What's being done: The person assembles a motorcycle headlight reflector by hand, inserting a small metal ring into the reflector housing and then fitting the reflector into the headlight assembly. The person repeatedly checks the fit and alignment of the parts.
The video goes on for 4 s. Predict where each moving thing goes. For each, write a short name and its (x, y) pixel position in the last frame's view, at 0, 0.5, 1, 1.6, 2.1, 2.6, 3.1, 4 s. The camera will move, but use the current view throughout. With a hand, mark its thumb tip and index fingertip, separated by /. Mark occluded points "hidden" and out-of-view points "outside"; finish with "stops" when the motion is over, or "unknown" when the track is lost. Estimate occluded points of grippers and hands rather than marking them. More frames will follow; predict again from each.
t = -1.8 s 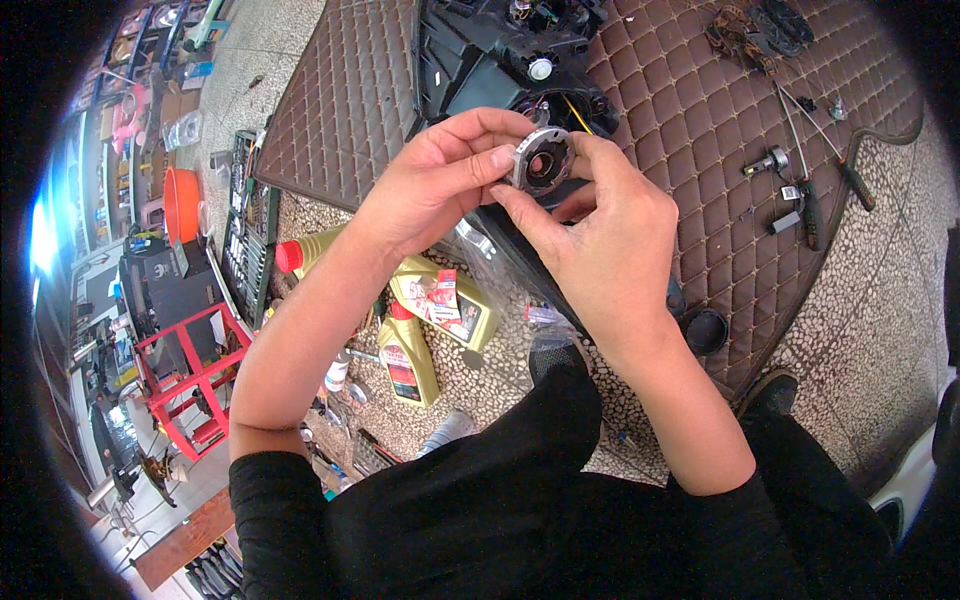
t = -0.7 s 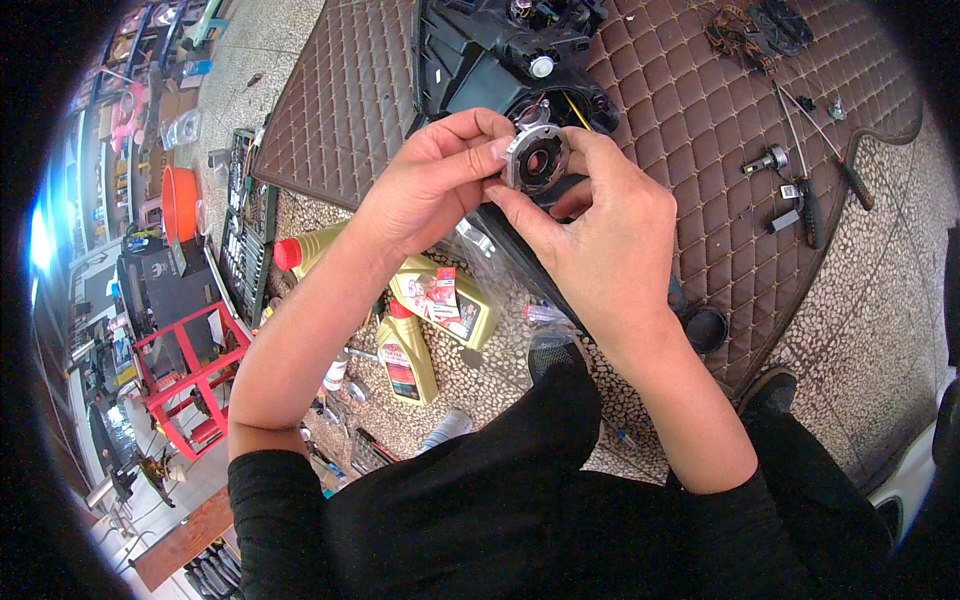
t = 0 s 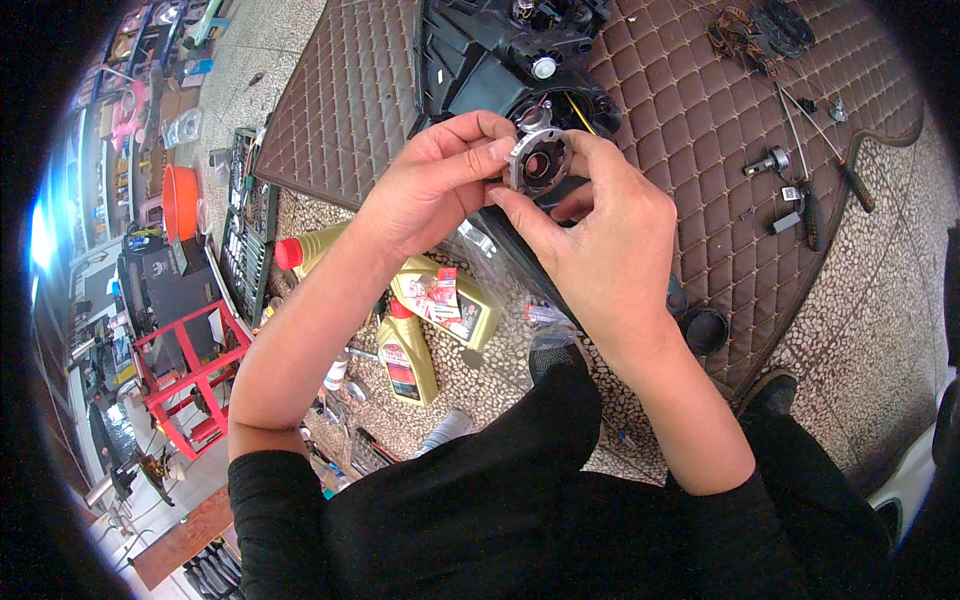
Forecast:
left hand: (501, 141)/(514, 141) (498, 146)/(528, 119) (495, 153)/(529, 123) (487, 140)/(528, 126) (487, 153)/(527, 117) (496, 172)/(527, 124) (497, 167)/(529, 125) (494, 163)/(524, 120)

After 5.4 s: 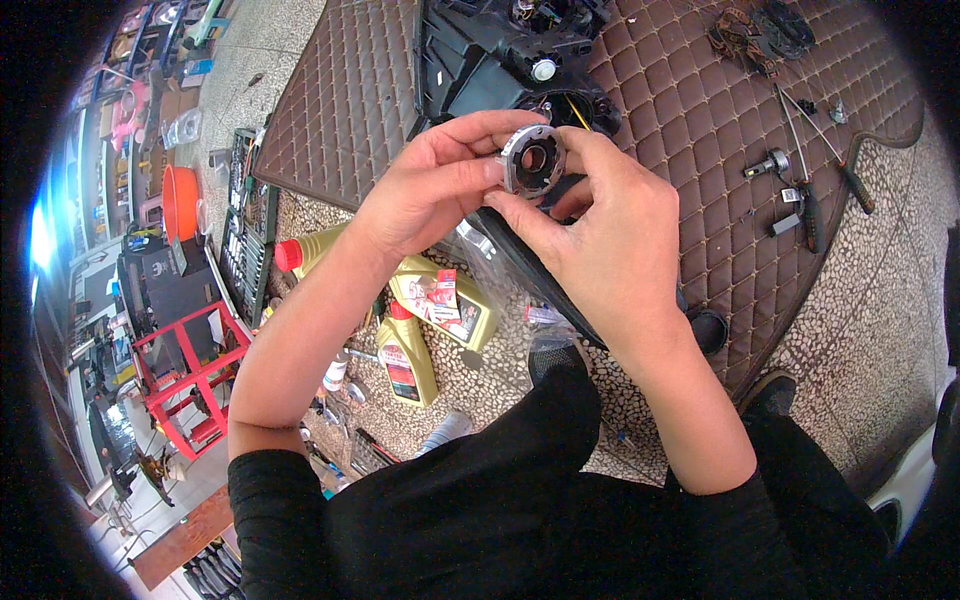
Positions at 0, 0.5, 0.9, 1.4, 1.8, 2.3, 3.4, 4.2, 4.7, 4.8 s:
black plastic bulb adapter: (534, 159) (536, 160) (535, 162) (532, 165) (536, 166) (550, 162) (541, 168) (538, 181) (541, 168) (541, 168)
left hand: (497, 165)/(533, 121) (496, 164)/(528, 119) (496, 169)/(527, 124) (496, 172)/(525, 123) (497, 172)/(525, 128) (520, 166)/(542, 131) (512, 159)/(537, 133) (523, 187)/(532, 154) (528, 175)/(529, 146) (528, 178)/(529, 149)
right hand: (504, 199)/(549, 156) (506, 197)/(549, 154) (508, 197)/(549, 155) (504, 201)/(546, 161) (506, 198)/(546, 156) (519, 193)/(554, 154) (537, 205)/(557, 150) (555, 185)/(549, 182) (560, 174)/(563, 154) (560, 175)/(568, 149)

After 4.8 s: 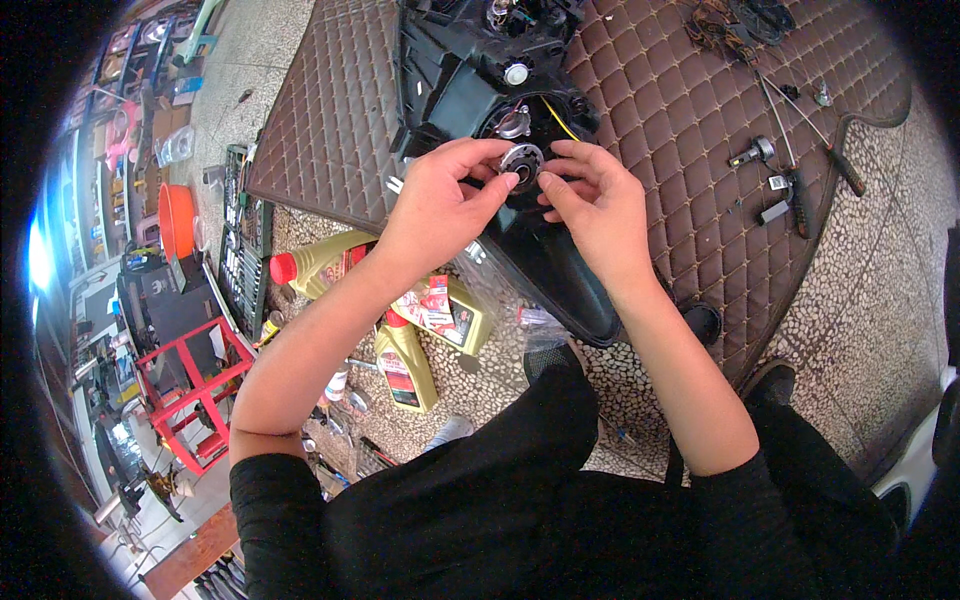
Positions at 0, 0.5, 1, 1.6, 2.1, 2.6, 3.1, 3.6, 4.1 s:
silver metal retaining ring: (521, 165) (519, 160) (515, 154) (521, 147) hidden hidden hidden hidden (448, 163)
left hand: (510, 181)/(510, 153) (508, 180)/(506, 152) (504, 175)/(506, 145) (494, 189)/(523, 127) (492, 162)/(515, 124) (498, 145)/(514, 110) (488, 148)/(519, 106) (487, 149)/(517, 108) (445, 214)/(466, 127)
right hand: (542, 176)/(548, 150) (533, 188)/(539, 170) (515, 187)/(514, 174) (514, 184)/(519, 165) (509, 168)/(513, 155) (505, 144)/(509, 131) (502, 141)/(506, 132) (505, 142)/(509, 135) (454, 195)/(452, 192)

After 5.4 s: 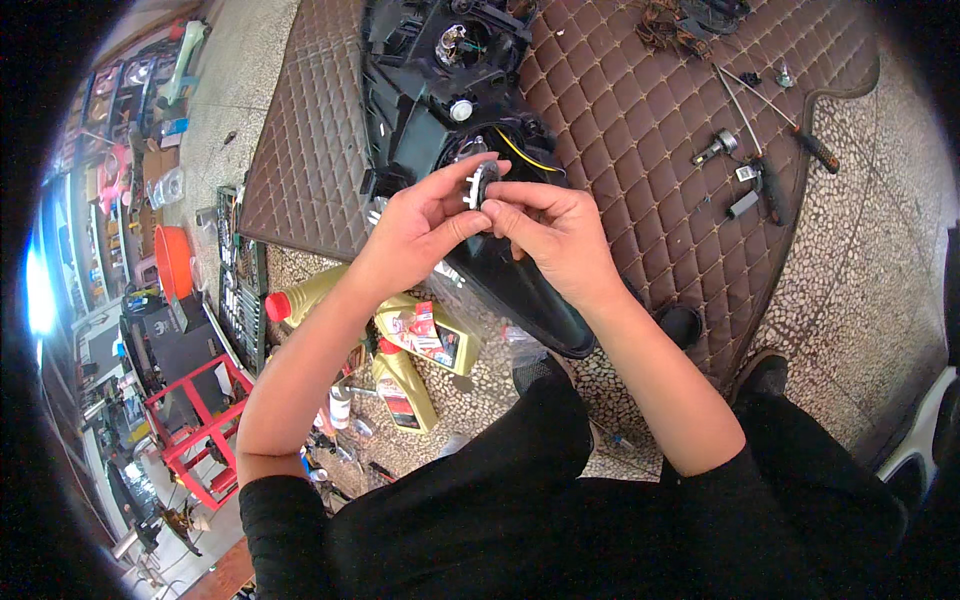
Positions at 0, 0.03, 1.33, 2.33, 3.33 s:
black plastic bulb adapter: (487, 180) (488, 181) (482, 176) (486, 187) (578, 152)
right hand: (489, 208)/(480, 197) (488, 210)/(480, 198) (483, 197)/(474, 190) (489, 215)/(484, 204) (582, 176)/(587, 160)

